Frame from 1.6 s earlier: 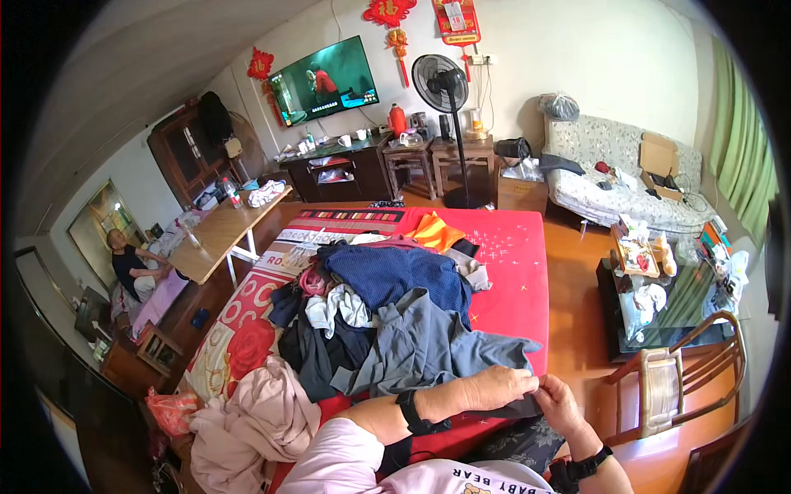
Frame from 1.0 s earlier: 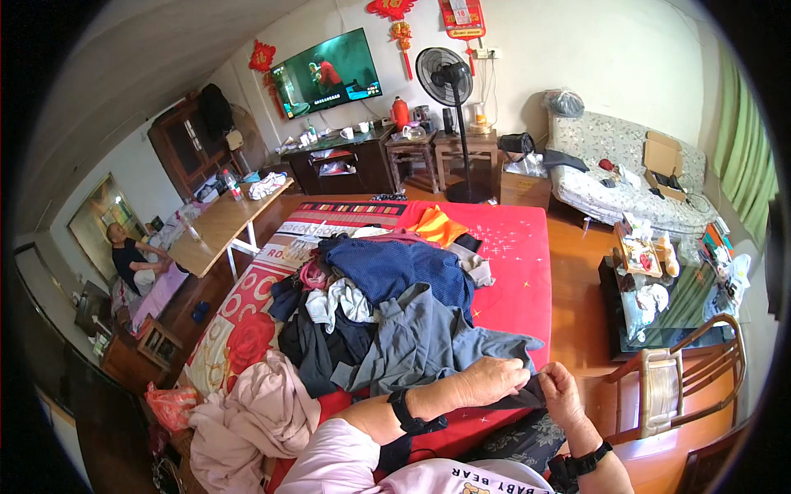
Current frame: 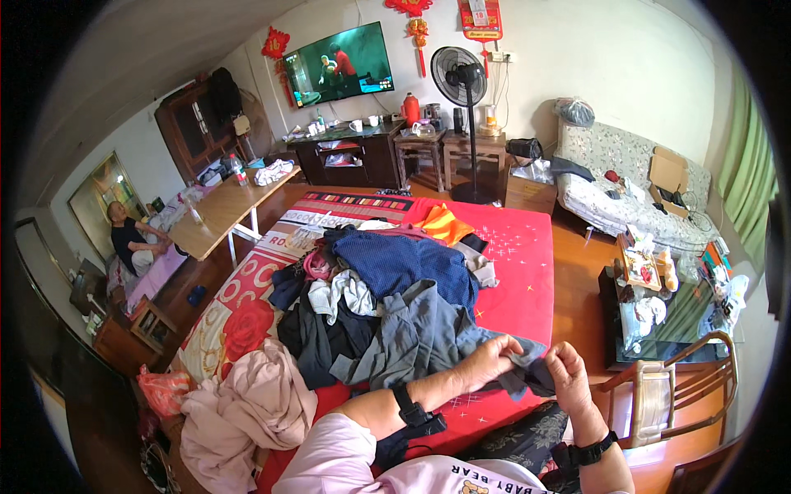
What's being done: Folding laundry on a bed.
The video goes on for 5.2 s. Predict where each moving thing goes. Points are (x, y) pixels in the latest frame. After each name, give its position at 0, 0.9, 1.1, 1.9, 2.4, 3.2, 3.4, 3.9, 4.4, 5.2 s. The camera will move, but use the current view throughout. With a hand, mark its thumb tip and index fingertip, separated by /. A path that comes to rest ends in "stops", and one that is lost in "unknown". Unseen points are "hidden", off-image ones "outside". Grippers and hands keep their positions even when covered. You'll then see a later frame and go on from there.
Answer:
grey trousers: (428, 338) (558, 331) (526, 356) (533, 288) (534, 244) (540, 266) (514, 334) (441, 381) (455, 382) (447, 363)
left hand: (517, 364)/(522, 353) (462, 300)/(469, 299) (437, 277)/(453, 273) (373, 186)/(377, 183) (392, 173)/(397, 154) (320, 148)/(337, 129) (318, 216)/(326, 210) (342, 303)/(343, 302) (407, 400)/(391, 416) (370, 326)/(382, 319)
right hand: (546, 357)/(548, 360) (664, 286)/(659, 272) (634, 312)/(636, 306) (670, 306)/(667, 277) (698, 272)/(699, 254) (689, 312)/(683, 287) (613, 413)/(607, 396) (469, 451)/(458, 419) (519, 375)/(521, 372) (527, 338)/(522, 343)

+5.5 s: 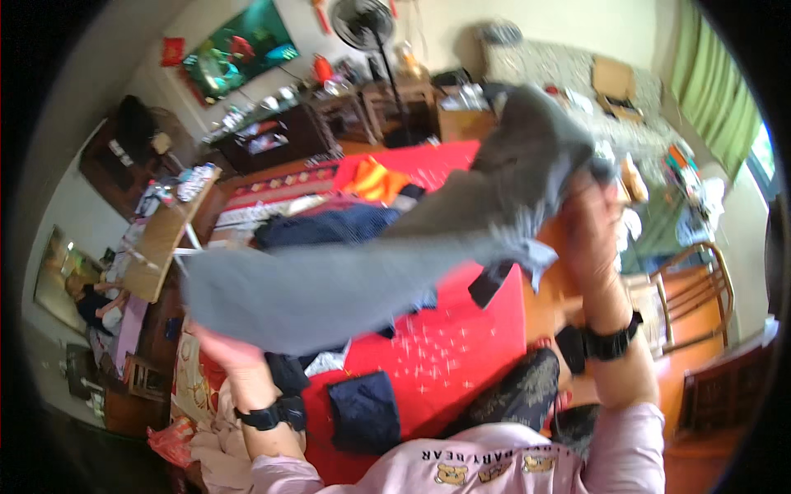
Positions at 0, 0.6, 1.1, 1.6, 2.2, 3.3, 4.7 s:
grey trousers: (389, 259) (411, 294) (413, 340) (426, 365) (473, 379) (480, 380) (508, 342)
left hand: (193, 304)/(212, 267) (196, 274)/(215, 255) (220, 292)/(236, 276) (317, 321)/(327, 303) (473, 356)/(482, 331) (537, 330)/(538, 326) (421, 395)/(422, 387)
right hand: (571, 179)/(554, 179) (608, 193)/(595, 193) (551, 332)/(542, 345) (531, 391)/(531, 383) (491, 371)/(489, 337) (531, 350)/(525, 335) (614, 215)/(595, 198)

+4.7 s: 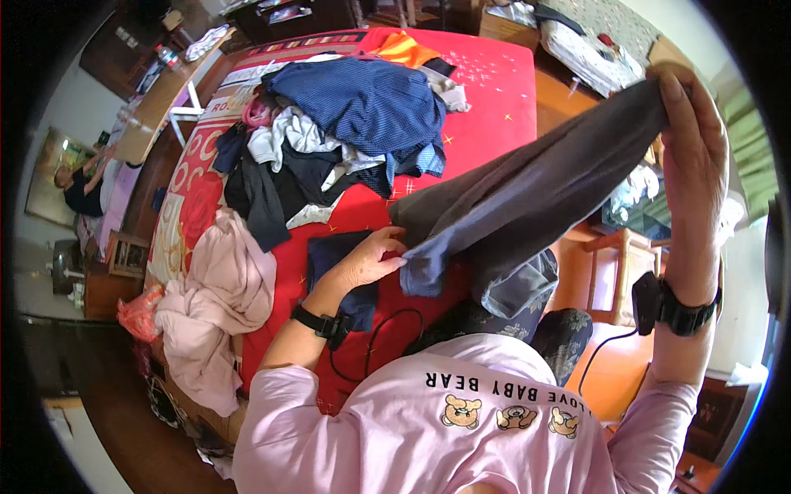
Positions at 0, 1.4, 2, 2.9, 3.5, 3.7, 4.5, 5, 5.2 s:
grey trousers: (525, 204) (526, 228) (544, 223) (502, 87) (481, 151) (501, 159) (517, 212) (512, 221) (513, 222)
left hand: (404, 262)/(407, 253) (408, 277)/(416, 262) (399, 212)/(396, 214) (217, 34)/(214, 38) (319, 86)/(335, 77) (454, 137)/(470, 115) (530, 179)/(528, 167) stops
right hand: (672, 90)/(653, 72) (685, 151)/(680, 141) (689, 170)/(681, 169) (721, 68)/(718, 63) (600, 69)/(600, 66) (537, 96)/(539, 75) (533, 164)/(539, 156) (539, 196)/(547, 177) (541, 195)/(549, 178)

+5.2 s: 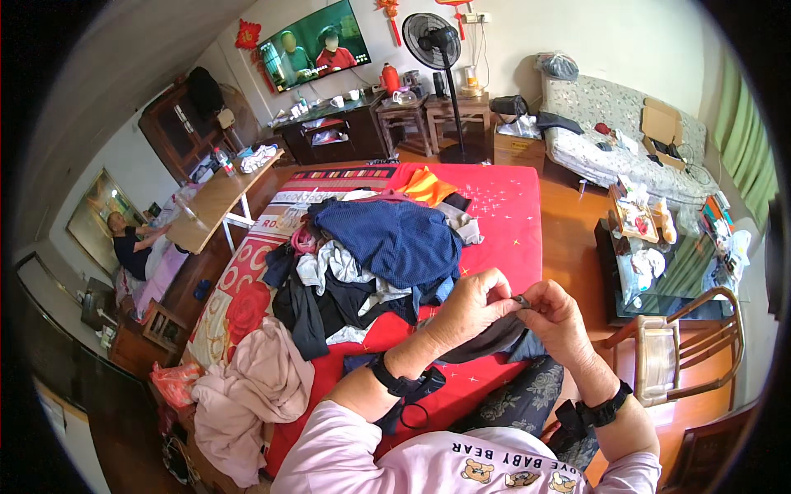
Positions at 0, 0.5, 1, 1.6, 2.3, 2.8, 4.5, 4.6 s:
grey trousers: (497, 338) (498, 347) (488, 338) (495, 317) (482, 219) (452, 246) (362, 306) (358, 306)
left hand: (513, 304)/(505, 297) (513, 322)/(509, 313) (497, 317)/(489, 318) (495, 271)/(497, 243) (477, 36)/(472, 28) (336, 41)/(337, 36) (194, 229)/(211, 206) (190, 228)/(207, 206)
right hand: (518, 315)/(522, 301) (519, 313)/(518, 302) (505, 325)/(508, 307) (496, 263)/(498, 243) (466, 333)/(475, 301) (486, 364)/(491, 356) (496, 335)/(486, 325) (505, 328)/(495, 318)

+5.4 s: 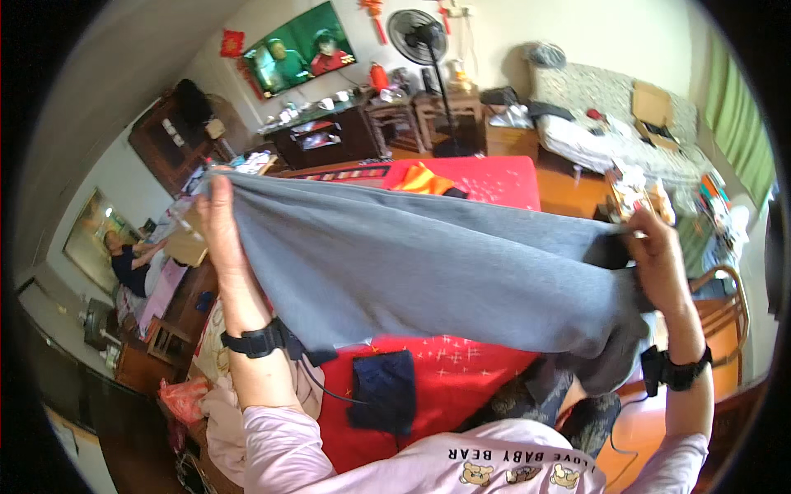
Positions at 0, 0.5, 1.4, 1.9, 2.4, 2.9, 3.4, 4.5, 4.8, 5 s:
grey trousers: (433, 272) (452, 287) (442, 275) (535, 367) (511, 344) (502, 292) (473, 361) (468, 331) (466, 334) (460, 351)
left hand: (214, 176)/(227, 174) (216, 160)/(233, 154) (249, 175)/(259, 172) (538, 340)/(541, 306) (494, 290)/(491, 276) (384, 261)/(388, 251) (376, 339)/(380, 330) (402, 331)/(402, 323) (402, 334)/(400, 326) (389, 338)/(389, 330)
right hand: (629, 238)/(630, 232) (577, 303)/(569, 291) (587, 303)/(583, 287) (523, 328)/(528, 314) (543, 365)/(538, 341) (583, 354)/(590, 328) (558, 407)/(561, 389) (578, 383)/(582, 379) (595, 361)/(593, 358) (582, 352)/(579, 347)

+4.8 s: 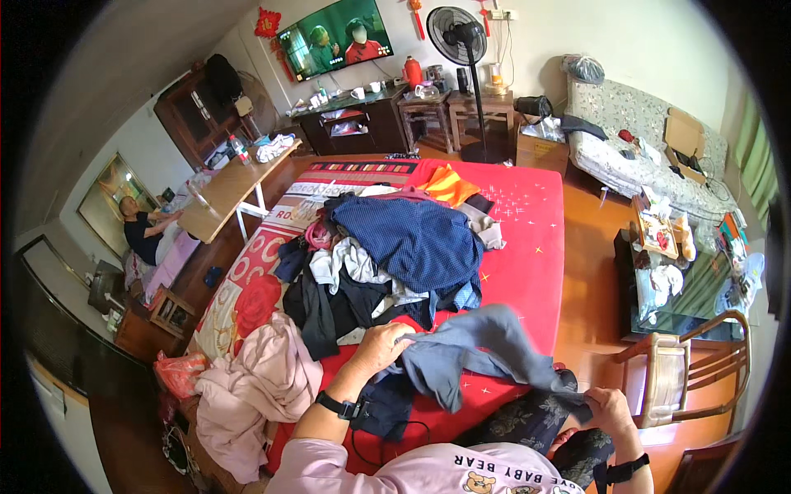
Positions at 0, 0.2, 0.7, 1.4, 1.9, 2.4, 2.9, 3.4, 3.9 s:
grey trousers: (476, 350) (467, 366) (454, 370) (444, 363) (447, 353) (512, 345) (531, 360) (530, 385) (551, 350)
left hand: (410, 340)/(410, 332) (396, 342)/(398, 334) (379, 356)/(386, 347) (392, 340)/(394, 330) (374, 320)/(374, 309) (416, 319)/(416, 311) (430, 317)/(432, 312) (435, 326)/(442, 322) (446, 324)/(452, 319)
right hand: (599, 395)/(596, 392) (588, 385)/(586, 379) (529, 393)/(518, 388) (522, 389)/(521, 387) (548, 366)/(547, 364) (639, 350)/(640, 351) (671, 353)/(674, 353) (683, 357)/(685, 337) (716, 349)/(720, 339)

